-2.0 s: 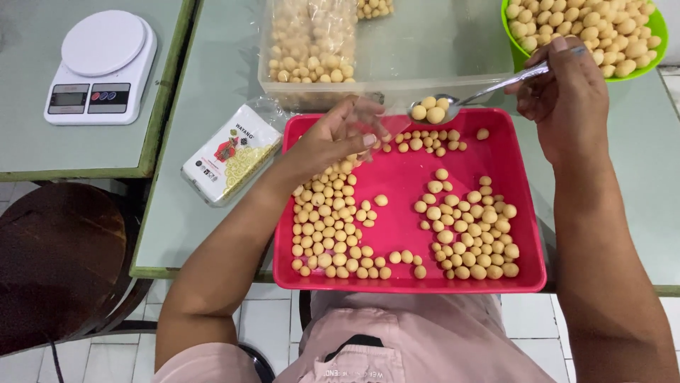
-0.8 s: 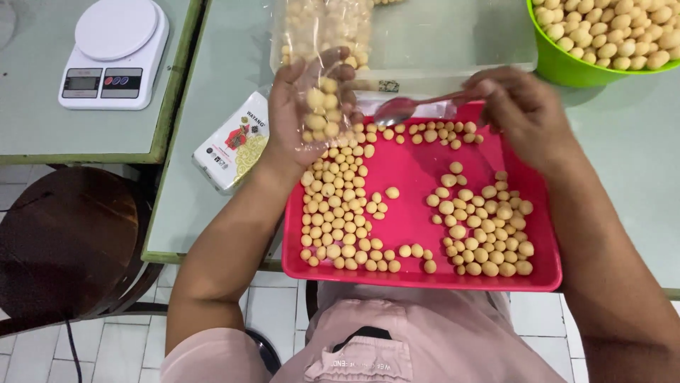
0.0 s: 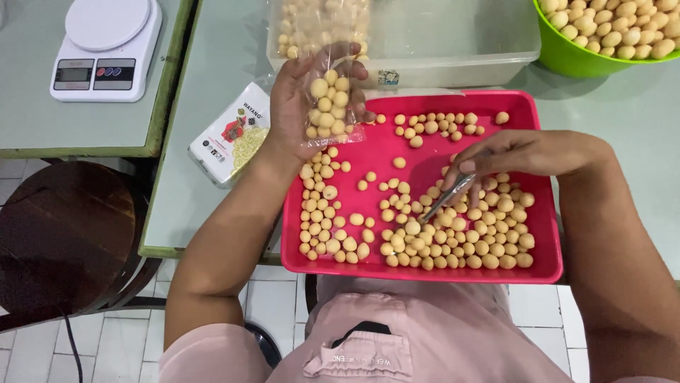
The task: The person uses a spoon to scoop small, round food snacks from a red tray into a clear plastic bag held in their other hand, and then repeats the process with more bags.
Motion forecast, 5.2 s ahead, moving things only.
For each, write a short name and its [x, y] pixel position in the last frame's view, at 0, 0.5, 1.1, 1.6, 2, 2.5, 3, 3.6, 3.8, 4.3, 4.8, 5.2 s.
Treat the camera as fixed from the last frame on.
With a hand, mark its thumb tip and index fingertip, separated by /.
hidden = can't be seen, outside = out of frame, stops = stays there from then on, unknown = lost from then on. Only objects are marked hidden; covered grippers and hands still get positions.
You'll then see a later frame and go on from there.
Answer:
metal spoon: [438, 204] [464, 135] [467, 106] [528, 71] [507, 37] [425, 125] [453, 195] [490, 90] [490, 91] [523, 73] [496, 65] [437, 123]
small clear bag of snacks: [330, 98] [334, 98] [338, 99] [365, 137] [361, 131] [343, 112] [346, 116] [355, 122] [353, 122] [364, 143] [352, 124] [351, 121]
left hand: [307, 58]/[355, 52] [315, 65]/[356, 55] [325, 73]/[362, 63] [379, 122]/[402, 114] [376, 115]/[398, 110] [340, 93]/[379, 81] [351, 102]/[382, 86] [366, 115]/[391, 96] [369, 117]/[392, 97] [386, 146]/[404, 115] [362, 115]/[386, 94] [354, 106]/[385, 88]
right hand: [466, 170]/[441, 188] [529, 83]/[501, 107] [542, 56]/[512, 84] [662, 6]/[609, 48] [628, 40]/[584, 45] [481, 98]/[460, 109] [477, 143]/[468, 173] [581, 28]/[548, 62] [583, 31]/[553, 61] [655, 10]/[608, 48] [607, 27]/[571, 50] [493, 89]/[471, 108]

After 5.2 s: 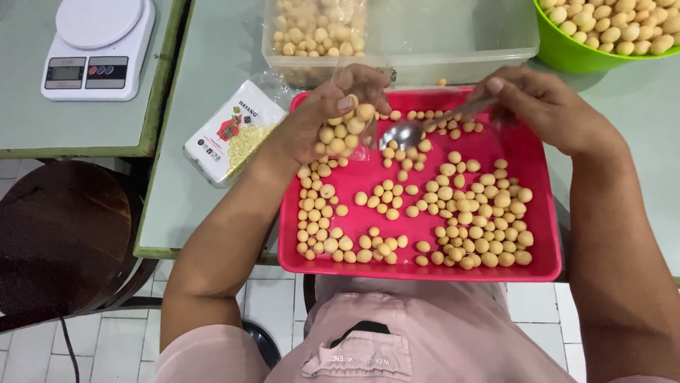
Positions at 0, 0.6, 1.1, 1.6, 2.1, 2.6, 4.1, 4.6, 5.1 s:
metal spoon: [436, 120] [457, 188] [488, 84] [488, 83] [495, 84] [515, 76] [409, 165] stops
small clear bag of snacks: [348, 119] [347, 116] [349, 119] [349, 121] [353, 129] [360, 141] [384, 113] [391, 146] [406, 132]
left hand: [352, 104]/[383, 85] [349, 100]/[383, 85] [349, 102]/[383, 87] [351, 104]/[384, 89] [366, 114]/[391, 100] [377, 128]/[406, 114] [366, 87]/[387, 68] [395, 123]/[416, 76] [407, 157]/[414, 108]
right hand: [493, 85]/[470, 105] [479, 127]/[471, 158] [566, 32]/[533, 62] [569, 31]/[542, 61] [584, 24]/[555, 55] [649, 3]/[591, 44] [492, 115]/[480, 104] [414, 146]/[391, 127] [419, 124]/[406, 110]

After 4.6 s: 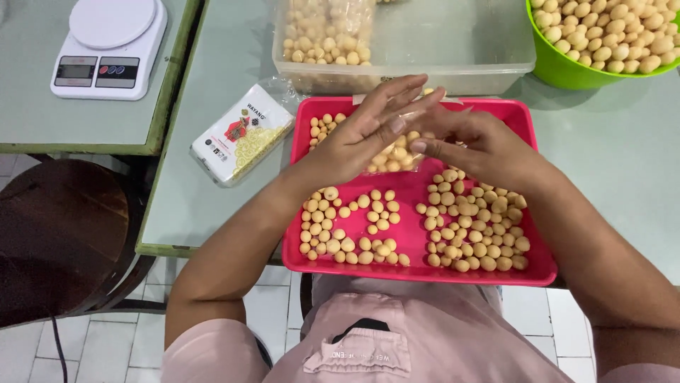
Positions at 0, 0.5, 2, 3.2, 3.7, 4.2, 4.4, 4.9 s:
small clear bag of snacks: [397, 147] [411, 135] [415, 140] [419, 124] [415, 135] [424, 132] stops
left hand: [403, 125]/[424, 82] [411, 159]/[419, 114] [391, 95]/[399, 95] [406, 119]/[414, 99] [399, 113]/[404, 102] [390, 112]/[408, 122] [395, 120]/[413, 135] [418, 154]/[420, 112]
right hand: [419, 148]/[397, 130] [424, 127]/[412, 114] [437, 125]/[420, 121] [437, 129]/[432, 108] [444, 113]/[425, 109] [465, 109]/[434, 96] [466, 109]/[428, 104] [439, 139]/[428, 110]

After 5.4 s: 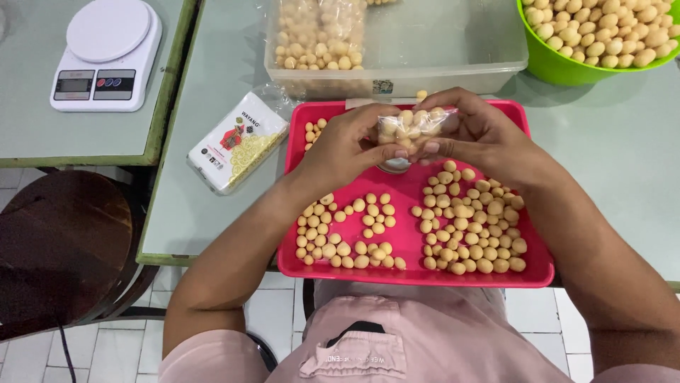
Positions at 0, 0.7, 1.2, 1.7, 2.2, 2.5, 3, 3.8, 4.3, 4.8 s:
small clear bag of snacks: [414, 131] [419, 117] [418, 122] [418, 132] [433, 148] [420, 184] [455, 33] outside outside [382, 6]
left hand: [402, 149]/[401, 111] [404, 163]/[390, 84] [398, 148]/[396, 94] [398, 157]/[405, 112] [387, 171]/[415, 132] [378, 192]/[414, 166] [380, 119]/[394, 103] [390, 139]/[405, 133] stops
right hand: [431, 146]/[416, 111] [437, 152]/[426, 93] [428, 145]/[423, 91] [435, 121]/[431, 95] [459, 114]/[429, 106] [439, 153]/[406, 131] outside outside outside outside

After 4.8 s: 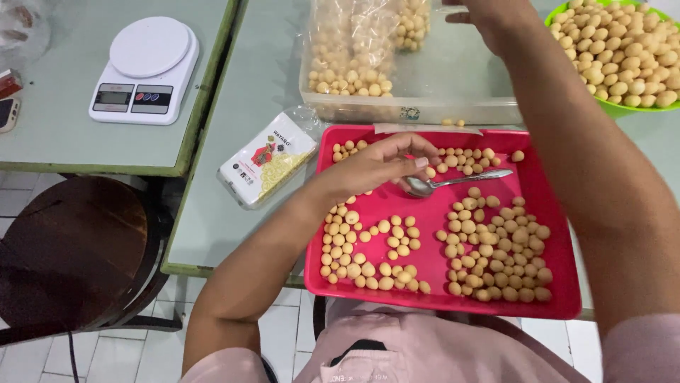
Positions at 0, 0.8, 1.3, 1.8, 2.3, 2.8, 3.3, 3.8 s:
empty clear plastic bag: hidden [411, 121] [416, 117] [456, 127] [514, 87] [555, 63] [621, 69] [580, 93]
left hand: [424, 165]/[436, 158] [380, 105]/[383, 100] [383, 108]/[383, 102] [395, 148]/[407, 123] [395, 142]/[399, 126] [376, 125]/[379, 117] [381, 108]/[378, 123] [389, 113]/[395, 119]
right hand: outside [434, 126]/[427, 123] [431, 135]/[456, 125] [448, 101]/[497, 112] [588, 27]/[569, 56] [616, 24]/[606, 26] outside/[664, 36] [632, 45]/[605, 45]

